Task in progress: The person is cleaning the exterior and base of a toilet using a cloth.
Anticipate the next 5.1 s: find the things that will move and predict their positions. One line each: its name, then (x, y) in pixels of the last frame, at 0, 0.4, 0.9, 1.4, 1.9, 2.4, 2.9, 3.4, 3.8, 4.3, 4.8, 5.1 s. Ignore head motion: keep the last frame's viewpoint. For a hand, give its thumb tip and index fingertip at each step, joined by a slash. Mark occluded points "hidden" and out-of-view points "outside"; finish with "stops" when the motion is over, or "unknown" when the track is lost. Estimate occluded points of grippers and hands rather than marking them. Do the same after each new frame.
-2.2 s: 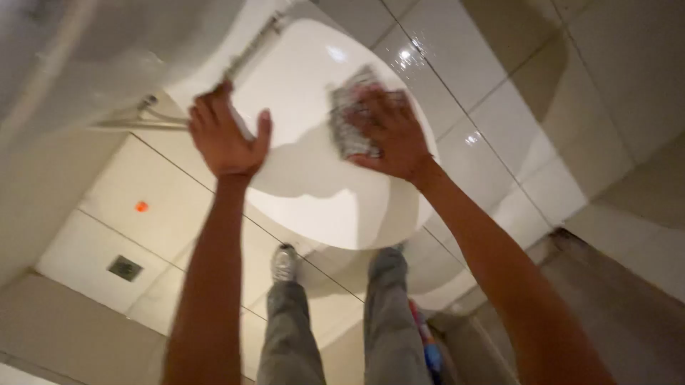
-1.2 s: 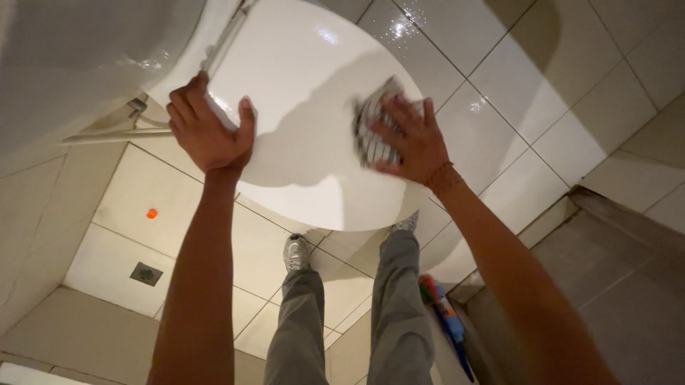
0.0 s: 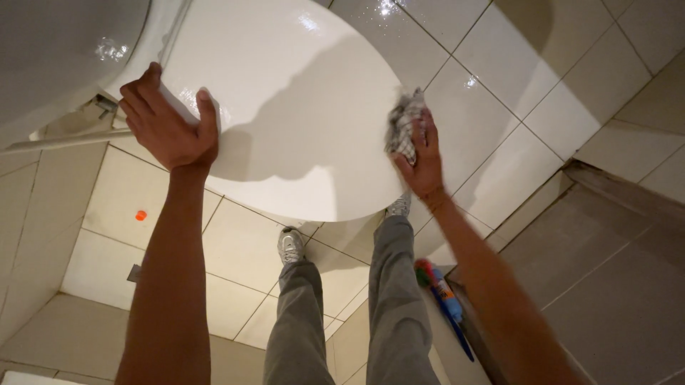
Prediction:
black and white checkered cloth: (406, 124) (382, 226) (363, 301) (246, 345) (108, 360) outside (8, 340) (29, 322) outside (13, 367) outside outside
left hand: (200, 92)/(155, 70) (212, 97)/(168, 68) (259, 175)/(233, 131) (182, 331)/(213, 271) outside/(42, 324) outside outside (6, 340)/(4, 323) outside outside outside outside
right hand: (393, 151)/(413, 114) (369, 221)/(375, 223) (348, 313)/(348, 307) (250, 371)/(243, 340) (132, 337)/(136, 311) outside (22, 347)/(23, 329) (45, 310)/(49, 310) outside/(19, 343) outside/(44, 351) outside/(152, 384) outside

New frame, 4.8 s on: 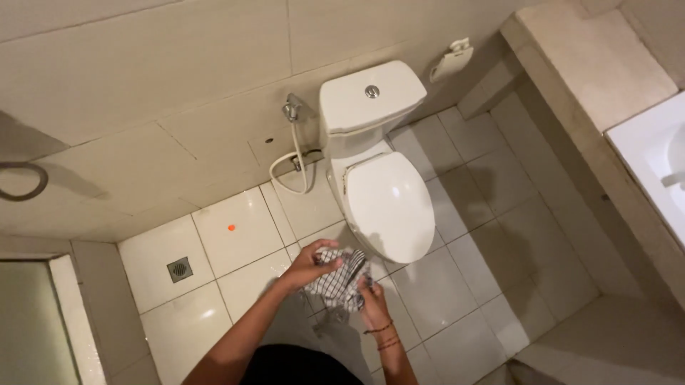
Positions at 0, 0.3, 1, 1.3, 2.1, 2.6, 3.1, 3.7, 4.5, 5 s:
black and white checkered cloth: (342, 277) (349, 266) (275, 259) (288, 271) (302, 221) (296, 221) (302, 221) (295, 205) (307, 170) (310, 165)
left hand: (339, 263)/(338, 247) (351, 274)/(345, 233) (259, 233)/(283, 226) (283, 260)/(292, 253) (304, 217)/(301, 217) (297, 222)/(296, 221) (299, 224)/(299, 204) (294, 192)/(301, 201) (319, 181)/(310, 164) (315, 170)/(316, 165)
right hand: (358, 276)/(352, 276) (370, 271)/(362, 285) (290, 284)/(296, 272) (294, 282)/(297, 278) (298, 223)/(305, 221) (288, 228)/(304, 217) (300, 225)/(302, 218) (310, 230)/(324, 221) (337, 226)/(358, 221) (337, 226)/(354, 221)

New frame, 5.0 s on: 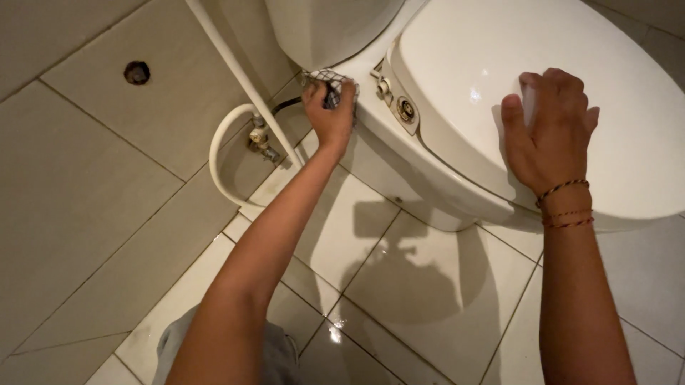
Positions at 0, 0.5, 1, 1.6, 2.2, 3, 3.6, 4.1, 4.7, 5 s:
black and white checkered cloth: (330, 87) (339, 89) (347, 86) (356, 92) (357, 99) (364, 95) (364, 86) (365, 87) (377, 104) (388, 117)
left hand: (346, 83)/(341, 85) (358, 69)/(319, 66) (370, 82)/(324, 71) (382, 87)/(330, 72) (362, 69)/(349, 74) (376, 92)/(365, 65) (389, 92)/(375, 64) (390, 92)/(373, 65) (397, 104)/(364, 82) (403, 110)/(376, 85)

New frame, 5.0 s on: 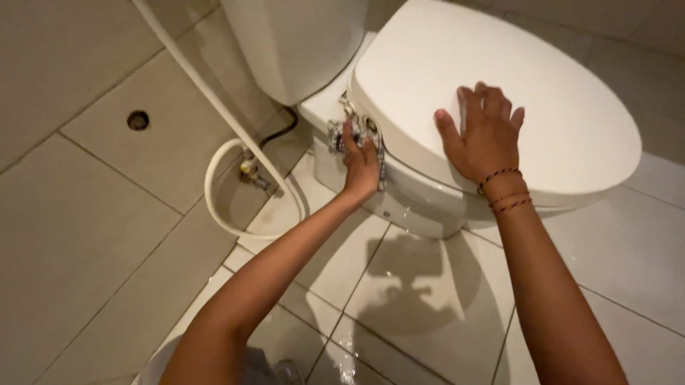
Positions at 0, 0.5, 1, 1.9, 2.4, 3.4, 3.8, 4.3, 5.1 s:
black and white checkered cloth: (356, 144) (370, 166) (384, 212) (368, 184) (379, 157) (386, 156) (383, 155) (379, 150) (405, 180)
left hand: (367, 136)/(343, 119) (379, 153)/(358, 127) (382, 183)/(382, 172) (372, 188)/(366, 184) (363, 149)/(380, 163) (341, 151)/(363, 177) (341, 146)/(355, 162) (343, 155)/(355, 168) (340, 146)/(353, 163)
right hand: (439, 116)/(464, 91) (437, 128)/(453, 106) (389, 208)/(403, 193) (392, 174)/(379, 156) (368, 170)/(371, 145) (365, 171)/(357, 148) (365, 169)/(358, 146) (360, 165)/(354, 142) (410, 192)/(392, 170)

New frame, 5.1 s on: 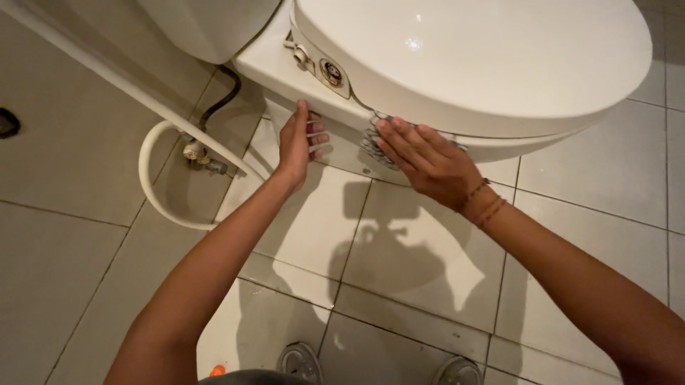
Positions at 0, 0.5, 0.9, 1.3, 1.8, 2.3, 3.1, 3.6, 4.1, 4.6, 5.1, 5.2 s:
black and white checkered cloth: (394, 142) (398, 134) (360, 116) (340, 118) (380, 136) (370, 118) (343, 116) (350, 108) hidden hidden hidden hidden
left hand: (301, 103)/(320, 120) (300, 109)/(319, 124) (333, 137)/(335, 149) (328, 135)/(342, 147) (360, 161)/(363, 171) (358, 180)/(354, 182) (344, 118)/(368, 107) (348, 104)/(348, 86) (367, 91)/(364, 74) (347, 78)/(334, 63) (344, 85)/(338, 65) (335, 79)/(330, 59)
right hand: (401, 156)/(378, 132) (393, 152)/(371, 129) (346, 136)/(326, 113) (325, 139)/(319, 115) (380, 156)/(360, 135) (355, 136)/(354, 119) (360, 166)/(331, 144) (420, 114)/(438, 39) (424, 110)/(442, 42) (448, 111)/(472, 63) (460, 116)/(483, 73) (457, 116)/(475, 79)

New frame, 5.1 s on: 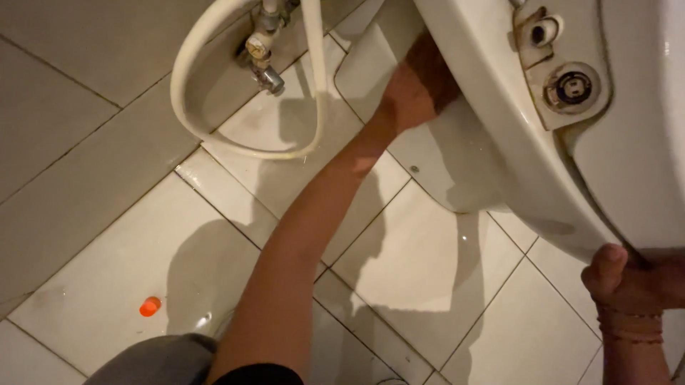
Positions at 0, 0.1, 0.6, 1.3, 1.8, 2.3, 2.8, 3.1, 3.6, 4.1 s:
black and white checkered cloth: hidden hidden hidden (422, 79) (465, 106) (438, 50) (390, 81) (392, 42) (381, 70) (407, 71)
left hand: (455, 87)/(466, 58) (448, 70)/(460, 42) (444, 37)/(420, 3) (435, 90)/(422, 60) (458, 87)/(472, 64) (404, 18)/(469, 15) (376, 69)/(398, 60) (407, 23)/(390, 19) (406, 77)/(377, 56) (440, 119)/(445, 82)
right hand: (597, 231)/(669, 206) (597, 231)/(653, 206) (593, 222)/(623, 199) (588, 232)/outside (605, 223)/(652, 200) (607, 227)/(641, 206) (600, 221)/(659, 203) (590, 216)/(635, 198) (591, 222)/(656, 205) (584, 221)/(650, 208)

